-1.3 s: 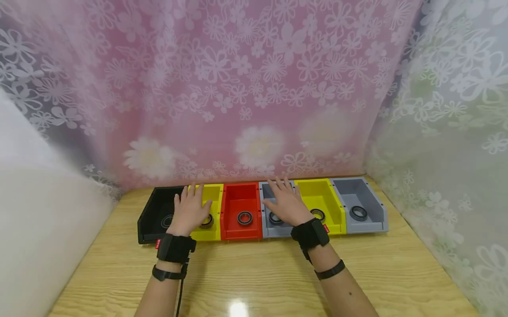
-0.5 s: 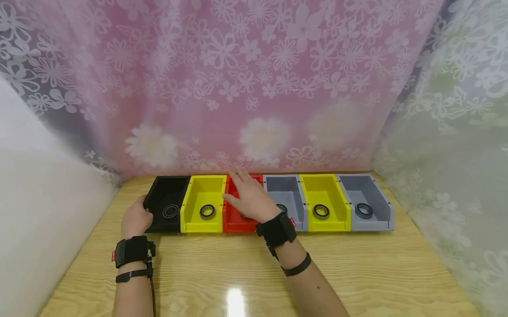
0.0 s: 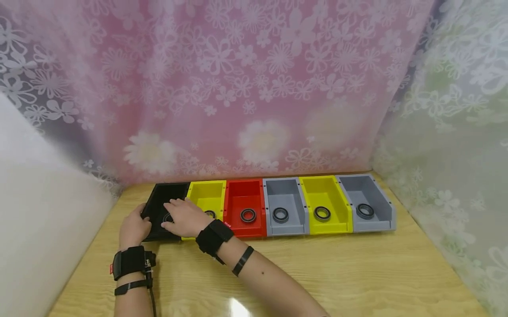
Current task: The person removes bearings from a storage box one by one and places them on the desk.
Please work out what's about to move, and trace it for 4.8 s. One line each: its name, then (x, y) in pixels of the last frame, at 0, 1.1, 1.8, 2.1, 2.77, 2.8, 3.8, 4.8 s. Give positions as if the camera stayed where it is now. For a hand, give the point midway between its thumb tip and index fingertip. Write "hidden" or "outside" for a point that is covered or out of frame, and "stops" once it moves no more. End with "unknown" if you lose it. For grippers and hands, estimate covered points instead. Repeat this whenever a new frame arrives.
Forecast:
black and silver ring bearing: (168, 217) hidden hidden hidden (157, 215) (157, 215) (159, 240) (167, 263)
right hand: (168, 213) (167, 226) (167, 222) (167, 222) (161, 214) (160, 213) (162, 240) (171, 264)

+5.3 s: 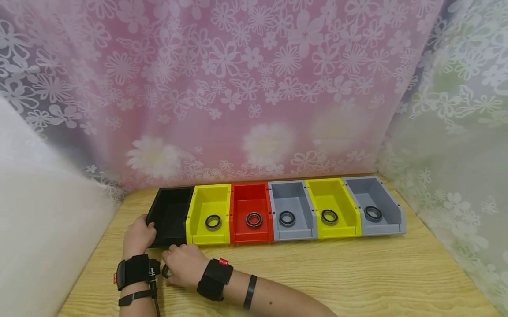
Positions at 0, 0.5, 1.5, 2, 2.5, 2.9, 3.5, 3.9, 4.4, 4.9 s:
left hand: (154, 220) (154, 219) (170, 206) (194, 222) stops
right hand: (172, 272) (174, 271) (185, 231) (196, 217) (203, 211) (194, 213) (202, 209) (210, 221) stops

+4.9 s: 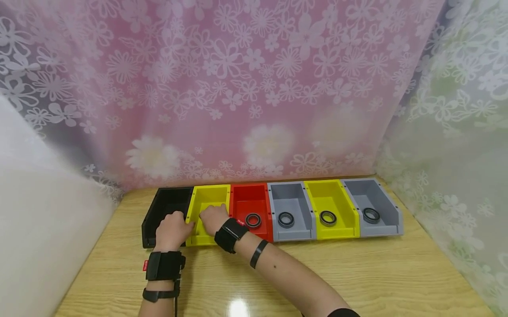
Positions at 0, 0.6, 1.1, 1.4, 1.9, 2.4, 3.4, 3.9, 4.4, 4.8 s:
black and silver ring bearing: hidden (199, 217) (199, 227) (201, 245) (200, 273) (198, 294) (199, 297) (200, 297) (207, 292) (207, 292)
right hand: (209, 221) (202, 219) (202, 229) (205, 246) (207, 276) (206, 295) (204, 296) (204, 296) (202, 270) (206, 236)

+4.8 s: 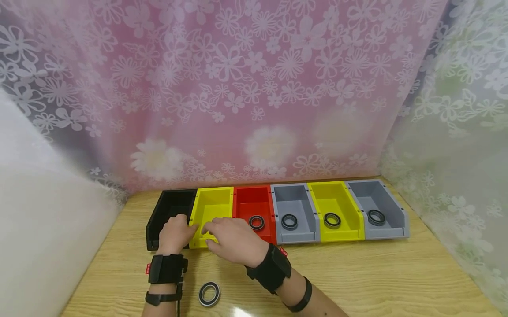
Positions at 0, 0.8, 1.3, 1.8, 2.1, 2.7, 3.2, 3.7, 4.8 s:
left hand: (196, 226) (196, 226) (199, 209) (232, 215) (238, 228) stops
right hand: (209, 238) (233, 201) (244, 195) (246, 194) (245, 196) (247, 202) (247, 212) (248, 223) (252, 228)

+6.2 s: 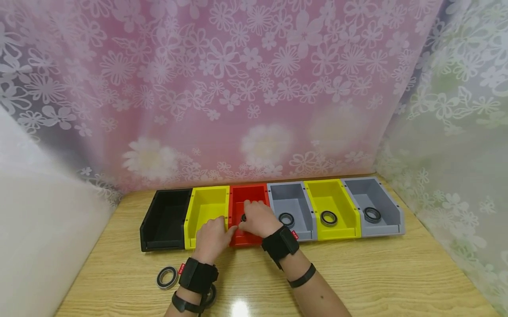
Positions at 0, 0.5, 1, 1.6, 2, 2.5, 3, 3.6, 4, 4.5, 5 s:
black and silver ring bearing: (245, 218) (250, 210) (256, 214) (253, 241) (250, 266) (250, 278) (250, 280) (257, 279) stops
left hand: (235, 228) (235, 229) (235, 229) (235, 230) (235, 228) (235, 228) (235, 228) (235, 228) (235, 229) (235, 228) (240, 209)
right hand: (247, 220) (252, 213) (254, 215) (255, 242) (254, 267) (254, 279) (255, 282) (246, 268) (244, 225) (264, 193) (276, 188)

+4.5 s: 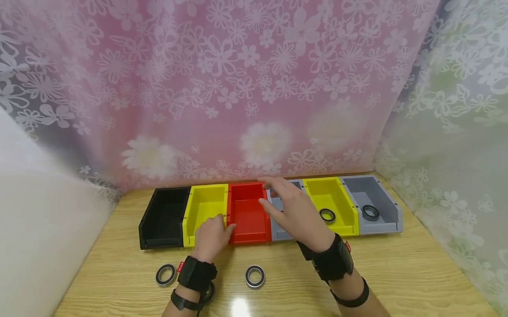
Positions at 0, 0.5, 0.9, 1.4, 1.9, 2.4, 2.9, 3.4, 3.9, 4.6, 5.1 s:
left hand: (233, 226) (239, 207) (266, 213) (277, 224) stops
right hand: (262, 191) (274, 186) (279, 182) (286, 179) (284, 179) (278, 197) (281, 209) (284, 218) (285, 221) (283, 220) (285, 213)

